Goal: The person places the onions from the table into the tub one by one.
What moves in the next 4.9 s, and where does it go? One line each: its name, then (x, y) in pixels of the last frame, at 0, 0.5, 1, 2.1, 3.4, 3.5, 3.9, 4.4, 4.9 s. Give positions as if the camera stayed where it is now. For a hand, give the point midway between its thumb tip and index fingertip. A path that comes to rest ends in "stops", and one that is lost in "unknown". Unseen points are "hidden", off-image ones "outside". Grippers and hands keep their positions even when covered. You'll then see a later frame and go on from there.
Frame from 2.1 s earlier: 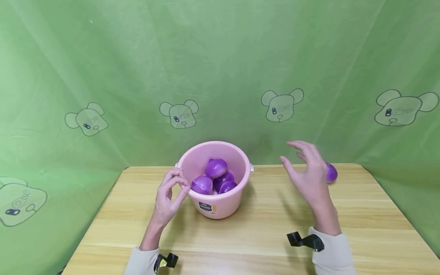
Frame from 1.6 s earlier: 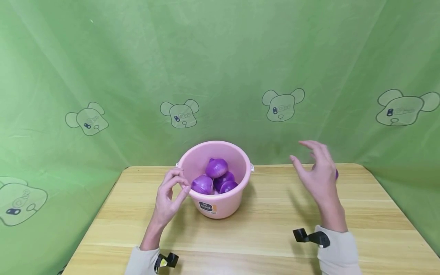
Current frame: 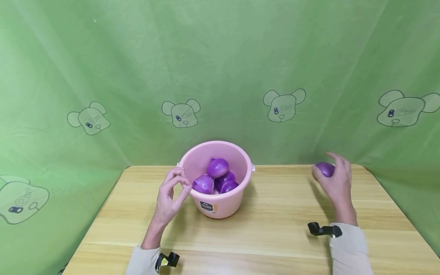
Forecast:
purple onion: (325, 170) (325, 170) (324, 171) (321, 170) (334, 163) (335, 162) (334, 161) (330, 159) (333, 155)
right hand: (330, 159) (333, 164) (332, 167) (329, 168) (344, 160) (345, 159) (344, 158) (341, 156) (347, 154)

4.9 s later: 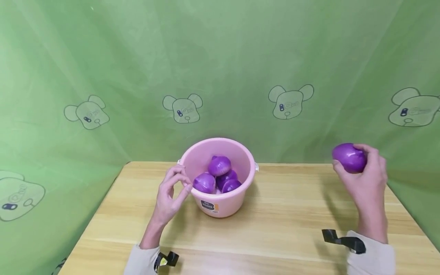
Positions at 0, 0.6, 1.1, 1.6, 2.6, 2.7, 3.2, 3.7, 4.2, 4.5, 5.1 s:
purple onion: (350, 157) (354, 156) (350, 156) (343, 155) (323, 155) (320, 154) (315, 154) (311, 154) (303, 154) (298, 155) (284, 158)
right hand: (356, 155) (361, 154) (357, 153) (350, 154) (329, 154) (327, 154) (321, 154) (316, 155) (308, 156) (303, 157) (289, 160)

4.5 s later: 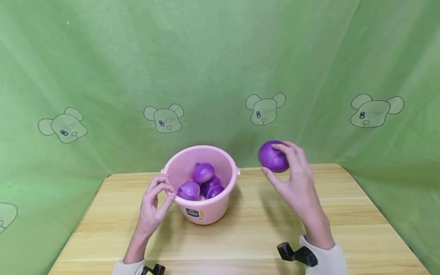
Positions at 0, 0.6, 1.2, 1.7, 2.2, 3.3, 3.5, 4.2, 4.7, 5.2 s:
purple onion: (274, 157) (262, 160) (256, 162) (248, 163) (244, 164) (234, 166) (233, 166) (226, 170) (215, 188) (215, 188)
right hand: (278, 158) (266, 162) (260, 164) (252, 167) (247, 168) (236, 172) (235, 171) (229, 174) (229, 174) (235, 172)

